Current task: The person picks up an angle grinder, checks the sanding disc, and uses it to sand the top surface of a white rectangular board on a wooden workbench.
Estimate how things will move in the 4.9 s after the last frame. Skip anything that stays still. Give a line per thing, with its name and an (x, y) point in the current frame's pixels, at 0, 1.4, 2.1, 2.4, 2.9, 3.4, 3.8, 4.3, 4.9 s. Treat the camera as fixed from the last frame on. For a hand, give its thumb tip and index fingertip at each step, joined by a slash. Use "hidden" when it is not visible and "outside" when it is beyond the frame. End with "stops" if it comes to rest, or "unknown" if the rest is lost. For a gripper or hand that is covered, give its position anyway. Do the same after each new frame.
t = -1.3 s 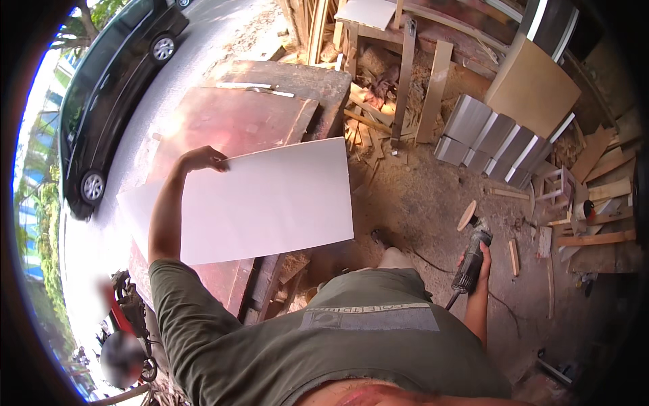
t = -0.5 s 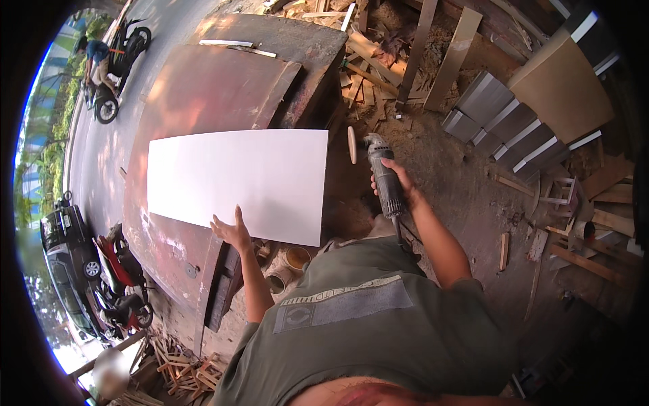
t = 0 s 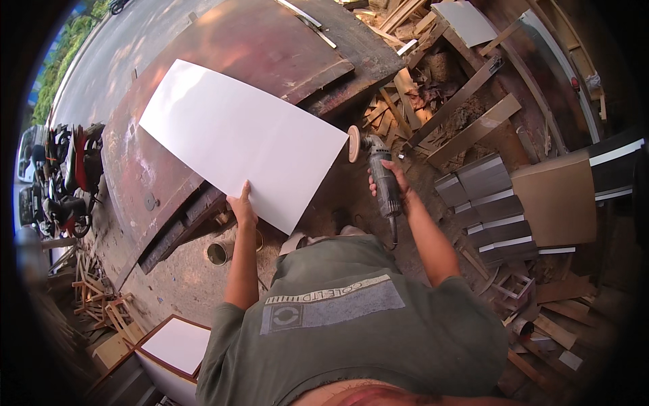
white rectangular board: (233, 139) (263, 107) (272, 99) (273, 98) (271, 99) (241, 121) stops
angle grinder with sanding disc: (382, 175) (405, 207) (340, 204) (341, 209) (360, 210) (388, 203) (312, 231) (351, 161) (390, 147)
left hand: (249, 182)/(236, 182) (289, 154)/(287, 148) (305, 142)/(310, 144) (307, 145)/(314, 146) (305, 145)/(309, 146) (240, 169)/(243, 173) (234, 171)/(238, 176) (232, 172)/(237, 176) (231, 169)/(236, 171)
right hand: (386, 160)/(371, 171) (418, 191)/(399, 195) (364, 197)/(341, 193) (362, 201)/(344, 197) (378, 200)/(360, 199) (380, 223)/(393, 205) (326, 241)/(326, 218) (353, 182)/(362, 161) (383, 160)/(392, 147)

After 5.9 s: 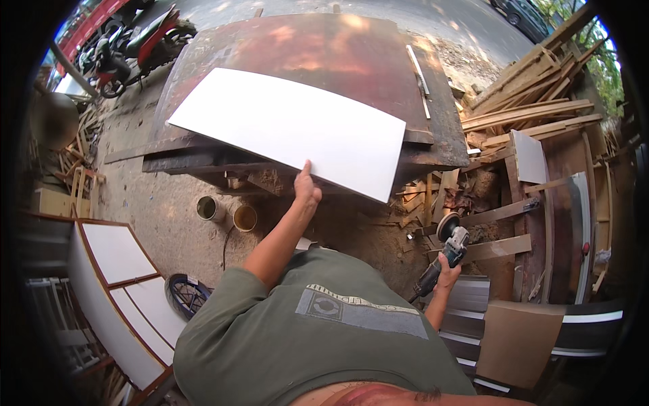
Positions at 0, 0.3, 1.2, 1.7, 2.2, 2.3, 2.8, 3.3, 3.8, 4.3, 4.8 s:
white rectangular board: (294, 127) (311, 117) (316, 115) (316, 115) (316, 115) (316, 115) (316, 115) (311, 125) (230, 117) (320, 100) (368, 119)
angle grinder with sanding disc: (448, 254) (451, 261) (407, 181) (271, 158) (199, 158) (205, 158) (332, 171) (419, 231) (416, 189) (414, 194) (379, 248)
left hand: (310, 160)/(315, 161) (356, 150)/(359, 153) (241, 270)/(243, 278) (231, 253)/(236, 258) (194, 235)/(202, 243) (181, 220)/(188, 228) (206, 107)/(206, 116) (215, 98)/(219, 107) (131, 142)/(140, 144) (248, 153)/(257, 158) (322, 160)/(315, 167)
right hand: (443, 255)/(449, 253) (442, 261)/(449, 258) (394, 187)/(414, 181) (268, 175)/(285, 159) (205, 176)/(211, 155) (211, 176)/(218, 156) (318, 180)/(340, 176) (405, 227)/(420, 233) (402, 187)/(414, 188) (397, 197)/(415, 195) (360, 251)/(382, 253)

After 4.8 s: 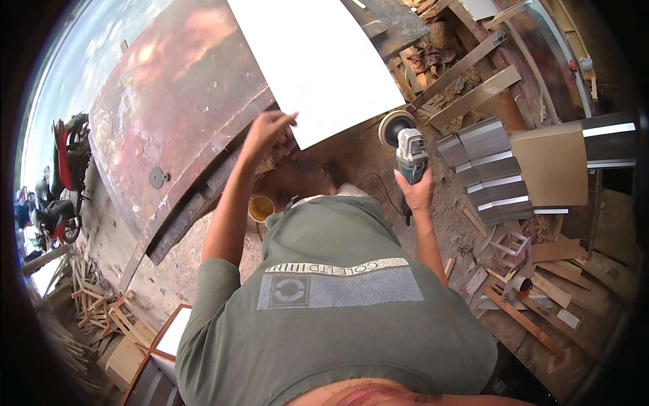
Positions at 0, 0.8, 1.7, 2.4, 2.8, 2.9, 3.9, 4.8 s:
white rectangular board: (304, 46) (304, 53) (302, 42) (292, 24) (225, 55) (221, 77) (258, 100) (261, 97)
angle grinder with sanding disc: (410, 158) (358, 157) (446, 183) (471, 166) (463, 148) (460, 144) (397, 108) (234, 226)
left hand: (300, 117)/(296, 127) (299, 111)/(279, 75) (255, 36)/(255, 44) (221, 17)/(227, 19) (225, 66)/(229, 69) (242, 74)/(245, 76) (306, 126)/(313, 132) (186, 176)/(164, 164)
right hand: (396, 172)/(415, 160) (356, 174)/(373, 155) (438, 183)/(448, 179) (467, 163)/(468, 163) (461, 143)/(459, 142) (459, 141)/(458, 138) (387, 120)/(399, 105) (253, 235)/(239, 212)

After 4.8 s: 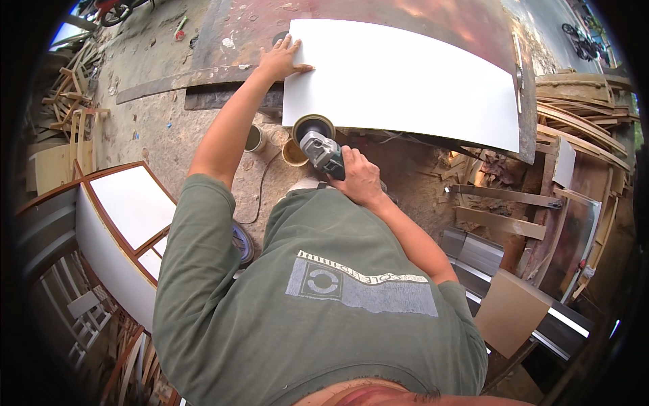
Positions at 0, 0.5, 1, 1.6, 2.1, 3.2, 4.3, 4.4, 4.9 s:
white rectangular board: (401, 78) (401, 78) (401, 78) (401, 78) (401, 78) (414, 66) (442, 71) (431, 81) (399, 88)
angle grinder with sanding disc: (324, 153) (316, 151) (421, 152) (501, 176) (517, 177) (501, 226) (493, 236) stops
left hand: (312, 70)/(298, 40) (307, 70)/(294, 40) (302, 70)/(285, 40) (291, 70)/(280, 40) (289, 66)/(269, 43) (427, 101)/(439, 86) (458, 25)/(457, 23) (440, 40)/(438, 38) (410, 29)/(399, 29)
right hand: (333, 176)/(345, 148) (329, 177)/(337, 145) (413, 172)/(434, 158) (493, 176)/(501, 174) (514, 175)/(513, 179) (507, 220)/(502, 221) (496, 232)/(493, 232) stops

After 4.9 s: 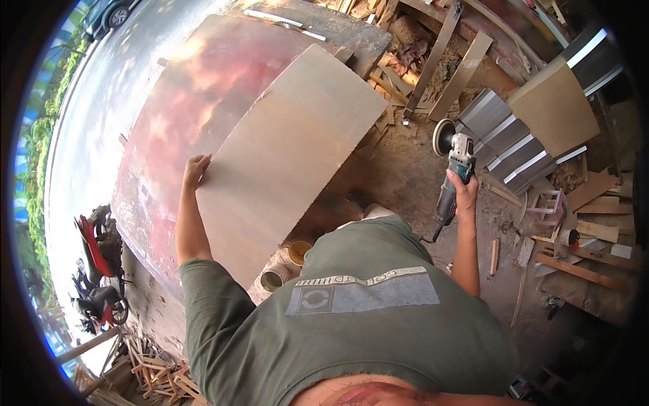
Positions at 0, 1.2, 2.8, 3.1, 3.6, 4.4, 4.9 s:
angle grinder with sanding disc: (457, 167) (374, 115) (188, 244) (197, 194) (263, 86) (262, 87) (313, 39)
left hand: (211, 153)/(209, 162) (210, 223)/(192, 219) (240, 306)/(237, 303) (226, 266)/(210, 279) (226, 269)/(209, 284) (223, 271)/(207, 284) unknown
right hand: (451, 172)/(453, 168) (373, 131)/(385, 109) (190, 256)/(184, 232) (197, 207)/(198, 181) (256, 98)/(267, 75) (254, 99)/(267, 77) (295, 42)/(311, 39)

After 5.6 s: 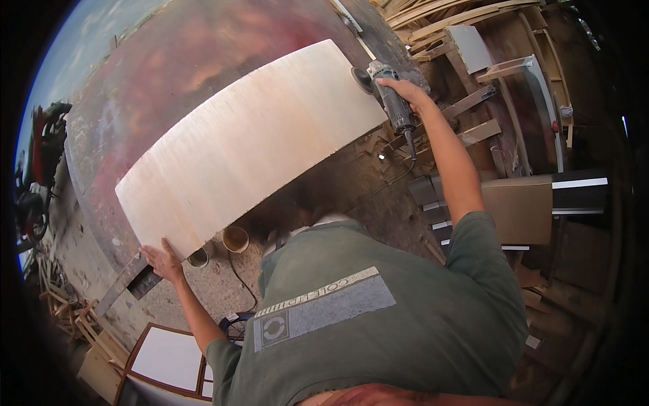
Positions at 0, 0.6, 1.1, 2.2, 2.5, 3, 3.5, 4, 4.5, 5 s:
angle grinder with sanding disc: (390, 93) (419, 142) (373, 159) (195, 273) (182, 289) (252, 245) (351, 185) (403, 127) (364, 55) (301, 57)
left hand: (163, 239)/(142, 246) (163, 235)/(141, 243) (148, 199)/(123, 189) (155, 196)/(127, 185) (154, 196)/(126, 183) (150, 199)/(125, 187) (147, 202)/(125, 189) (194, 211)/(166, 191) (244, 221)/(205, 195) (247, 218)/(208, 191)
right hand: (378, 80)/(382, 93) (413, 132)/(412, 140) (360, 167)/(381, 154) (210, 285)/(203, 263) (200, 296)/(187, 279) (261, 260)/(265, 236) (340, 198)/(358, 182) (396, 119)/(398, 125) (352, 48)/(361, 56) (282, 62)/(294, 60)

